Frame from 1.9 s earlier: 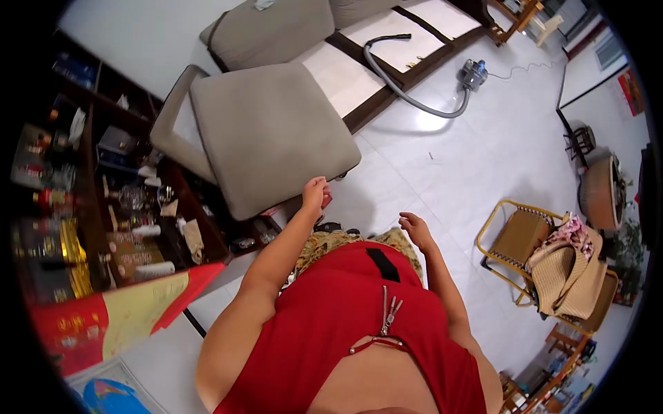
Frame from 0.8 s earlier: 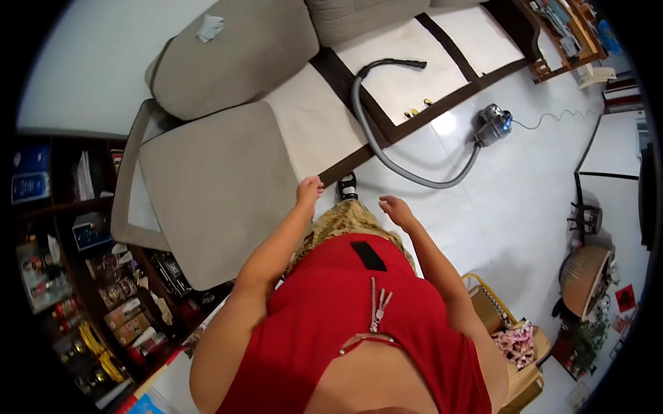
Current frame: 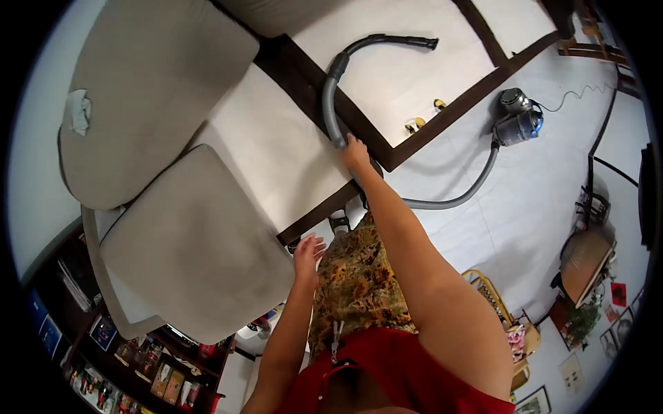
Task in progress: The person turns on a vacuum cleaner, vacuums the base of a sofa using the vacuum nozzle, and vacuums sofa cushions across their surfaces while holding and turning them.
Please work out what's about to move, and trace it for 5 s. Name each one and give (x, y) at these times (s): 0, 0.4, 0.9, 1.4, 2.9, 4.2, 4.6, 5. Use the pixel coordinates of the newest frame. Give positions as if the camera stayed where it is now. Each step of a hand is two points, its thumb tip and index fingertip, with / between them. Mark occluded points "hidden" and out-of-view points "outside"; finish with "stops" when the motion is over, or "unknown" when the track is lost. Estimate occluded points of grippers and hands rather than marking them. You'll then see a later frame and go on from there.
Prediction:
vacuum cleaner hose with black handle and nozzle: (338, 67) (335, 74) (295, 170) (328, 158) (491, 102) (379, 184) (367, 182) (363, 178)
left hand: (312, 236)/(314, 233) (319, 208)/(322, 208) (276, 162)/(301, 166) (376, 190)/(363, 190) (507, 97)/(496, 103) (408, 175)/(392, 184) (381, 182)/(369, 189) (376, 188)/(373, 189)
right hand: (338, 151)/(350, 132) (326, 158)/(336, 147) (373, 282)/(360, 256) (431, 291)/(429, 265) (522, 104)/(522, 100) (429, 223)/(421, 182) (400, 220)/(399, 191) (373, 208)/(377, 186)

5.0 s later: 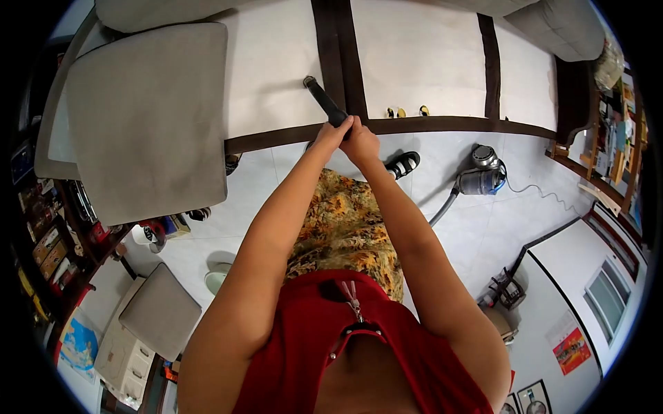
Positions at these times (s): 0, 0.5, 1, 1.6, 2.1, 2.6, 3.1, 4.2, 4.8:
vacuum cleaner hose with black handle and nozzle: (338, 118) (360, 154) (379, 159) (319, 171) (266, 175) (305, 198) (282, 178) (228, 195) (232, 232)
left hand: (355, 116)/(346, 124) (334, 163)/(332, 165) (334, 172)/(332, 174) (282, 172)/(284, 173) (213, 189)/(217, 188) (272, 196)/(274, 190) (247, 189)/(249, 185) (141, 191)/(142, 189) (165, 202)/(167, 197)
right hand: (339, 137)/(352, 121) (359, 174)/(372, 157) (377, 179)/(388, 165) (324, 189)/(332, 172) (271, 194)/(277, 175) (303, 216)/(316, 201) (285, 196)/(292, 178) (223, 212)/(236, 194) (228, 249)/(241, 232)

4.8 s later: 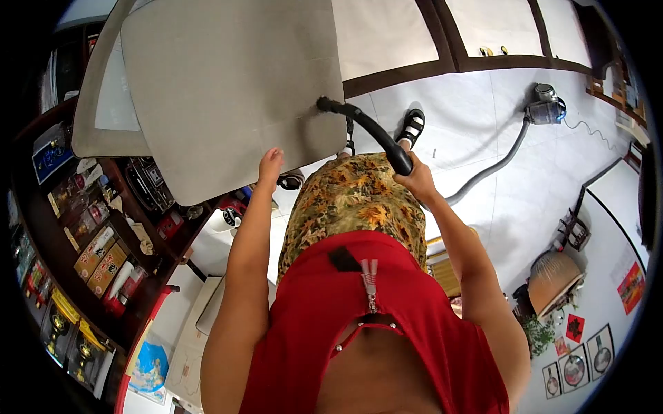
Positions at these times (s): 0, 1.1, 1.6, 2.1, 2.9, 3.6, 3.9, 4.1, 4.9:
vacuum cleaner hose with black handle and nozzle: (397, 156) (352, 170) (382, 201) (367, 213) (315, 210) (273, 215) (306, 235) (252, 229) (213, 190)
left hand: (281, 151)/(278, 149) (286, 182)/(284, 177) (330, 191)/(335, 186) (350, 185)/(349, 187) (265, 181)/(277, 178) (221, 193)/(228, 193) (258, 204)/(263, 202) (195, 216)/(202, 214) (155, 173)/(163, 171)
right hand: (396, 177)/(404, 156) (361, 189)/(364, 163) (385, 218)/(393, 196) (370, 230)/(374, 211) (323, 233)/(326, 213) (281, 237)/(277, 212) (311, 254)/(311, 231) (265, 242)/(257, 221) (229, 206)/(222, 182)

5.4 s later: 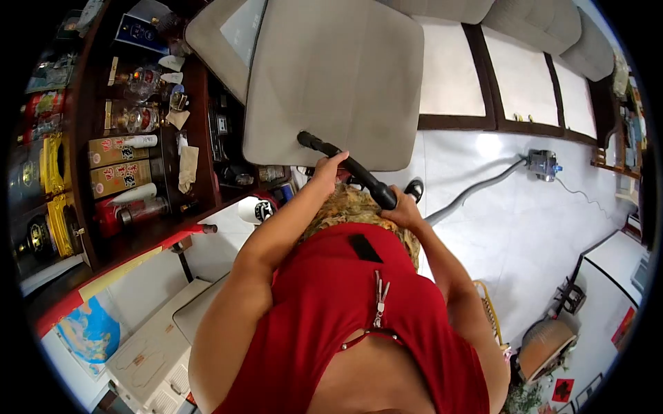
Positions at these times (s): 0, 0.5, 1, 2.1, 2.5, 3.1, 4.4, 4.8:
vacuum cleaner hose with black handle and nozzle: (380, 193) (363, 128) (377, 148) (345, 160) (352, 150) (399, 207) (348, 84) (391, 166)
left hand: (347, 151)/(346, 155) (328, 81)/(328, 89) (349, 94)/(343, 98) (290, 135)/(292, 139) (302, 113)/(303, 118) (371, 164)/(368, 168) (326, 48)/(324, 56) (385, 131)/(381, 136)
right hand: (381, 213)/(386, 190) (362, 149)/(372, 130) (372, 169)/(382, 151) (355, 179)/(352, 154) (357, 170)/(360, 146) (397, 224)/(405, 201) (348, 106)/(358, 88) (389, 186)/(402, 170)

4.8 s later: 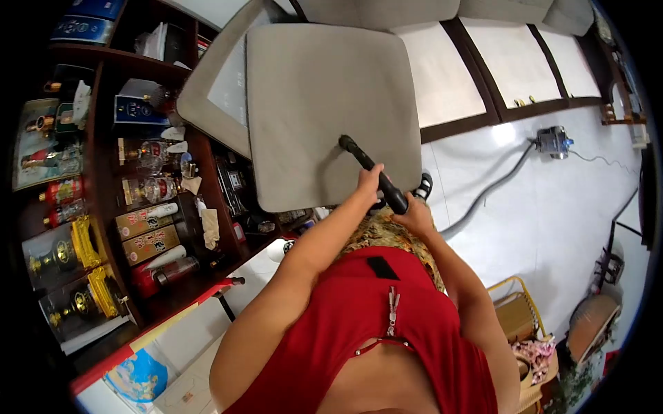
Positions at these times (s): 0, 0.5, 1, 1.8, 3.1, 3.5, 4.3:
vacuum cleaner hose with black handle and nozzle: (393, 197) (333, 106) (368, 154) (386, 145) (348, 90) (391, 164) (357, 92)
left hand: (381, 164)/(379, 169) (291, 77)/(290, 84) (337, 116)/(334, 123) (364, 103)/(361, 110) (327, 53)/(324, 59) (374, 122)/(366, 127) (338, 53)/(335, 61)
right hand: (393, 217)/(404, 198) (366, 135)/(363, 109) (394, 190)/(401, 173) (407, 186)/(407, 167) (380, 134)/(381, 119) (410, 202)/(413, 191) (375, 127)/(385, 107)

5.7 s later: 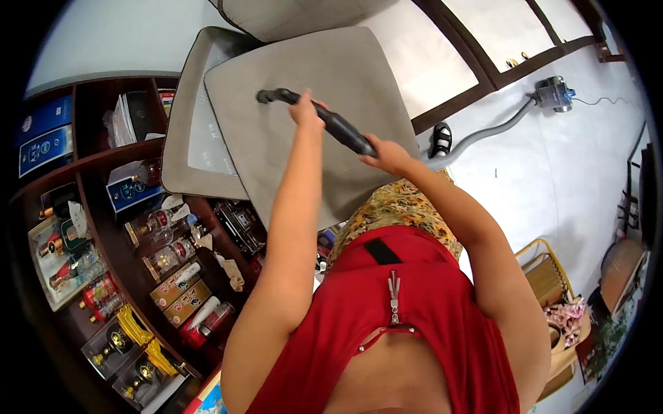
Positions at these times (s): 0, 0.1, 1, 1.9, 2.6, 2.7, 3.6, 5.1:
vacuum cleaner hose with black handle and nozzle: (342, 129) (354, 142) (299, 70) (378, 155) (375, 130) (380, 134) (354, 103) (349, 60)
left hand: (307, 90)/(306, 99) (322, 102)/(319, 111) (285, 58)/(281, 56) (351, 134)/(360, 136) (372, 133)/(377, 129) (379, 136)/(382, 133) (368, 97)/(360, 107) (361, 54)/(356, 62)
right hand: (362, 161)/(365, 140) (375, 173)/(376, 153) (301, 91)/(301, 53) (383, 173)/(376, 136) (371, 144)/(374, 114) (376, 149)/(381, 115) (436, 135)/(429, 122) (453, 138)/(449, 131)

